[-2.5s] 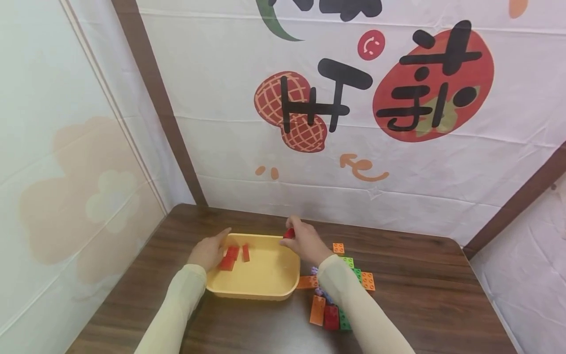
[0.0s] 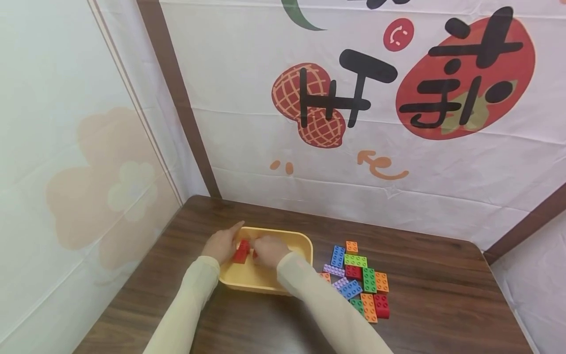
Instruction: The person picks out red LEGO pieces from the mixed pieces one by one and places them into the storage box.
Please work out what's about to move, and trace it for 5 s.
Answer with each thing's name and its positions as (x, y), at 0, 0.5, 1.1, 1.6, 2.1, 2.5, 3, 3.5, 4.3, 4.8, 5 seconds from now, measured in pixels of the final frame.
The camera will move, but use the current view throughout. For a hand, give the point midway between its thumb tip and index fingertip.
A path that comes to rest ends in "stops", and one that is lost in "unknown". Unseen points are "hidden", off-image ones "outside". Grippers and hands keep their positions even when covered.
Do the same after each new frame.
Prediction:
red LEGO brick: (354, 272) (354, 272) (354, 272) (354, 272) (354, 272) (354, 272) (354, 272) (354, 271) (357, 262) (339, 243) (325, 237)
right hand: (242, 253) (239, 250) (254, 235) (271, 236) (300, 239) (324, 245) (340, 260) (343, 270) (342, 261) (324, 242) (310, 238)

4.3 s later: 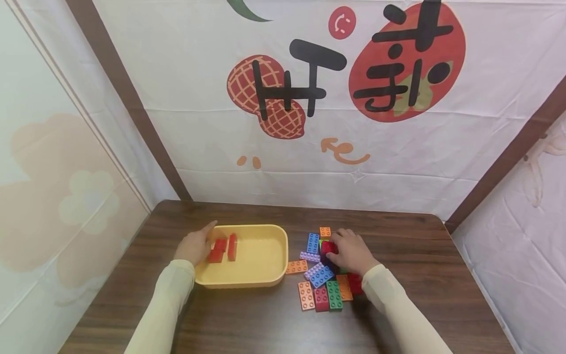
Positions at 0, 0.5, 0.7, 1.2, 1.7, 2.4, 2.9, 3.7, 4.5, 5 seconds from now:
red LEGO brick: (329, 248) (309, 232) (296, 227) (266, 226) (250, 230) (242, 239) (243, 244) (243, 244) (249, 243) (249, 243)
right hand: (315, 249) (296, 233) (282, 230) (253, 228) (238, 232) (232, 241) (234, 243) (234, 247) (248, 235) (263, 237)

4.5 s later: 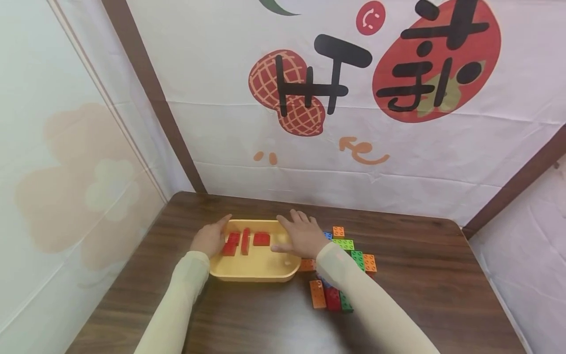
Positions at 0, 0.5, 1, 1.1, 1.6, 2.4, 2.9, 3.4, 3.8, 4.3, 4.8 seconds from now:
red LEGO brick: (368, 287) (368, 287) (368, 287) (368, 287) (368, 287) (384, 287) (394, 279) (397, 273) (382, 258) (336, 236) (306, 230)
right hand: (262, 231) (277, 233) (298, 240) (304, 241) (329, 251) (374, 271) (380, 277) (383, 274) (367, 257) (322, 237) (292, 230)

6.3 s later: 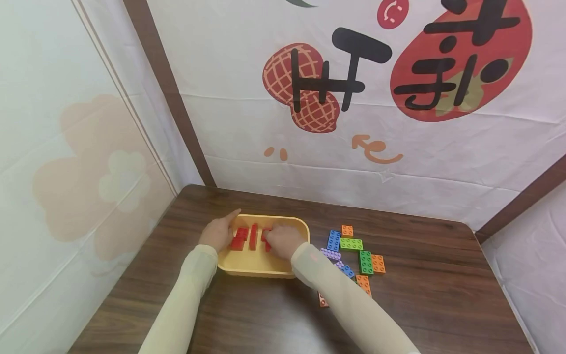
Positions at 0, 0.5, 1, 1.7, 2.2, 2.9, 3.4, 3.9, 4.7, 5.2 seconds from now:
red LEGO brick: (342, 298) (342, 298) (342, 298) (342, 298) (342, 298) (344, 297) (351, 310) (342, 314) (355, 287) (362, 265)
right hand: (258, 245) (262, 249) (262, 249) (260, 238) (285, 240) (324, 266) (334, 292) (326, 314) (338, 286) (344, 264)

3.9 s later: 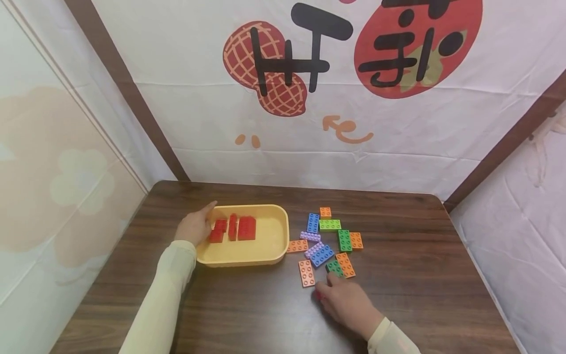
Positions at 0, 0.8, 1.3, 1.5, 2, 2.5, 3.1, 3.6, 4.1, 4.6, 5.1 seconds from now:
red LEGO brick: (320, 295) (332, 267) (337, 245) (332, 242) (306, 231) (274, 228) (240, 234) (240, 241) (240, 244) stops
right hand: (306, 296) (316, 268) (321, 247) (316, 244) (290, 232) (259, 230) (228, 234) (228, 245) stops

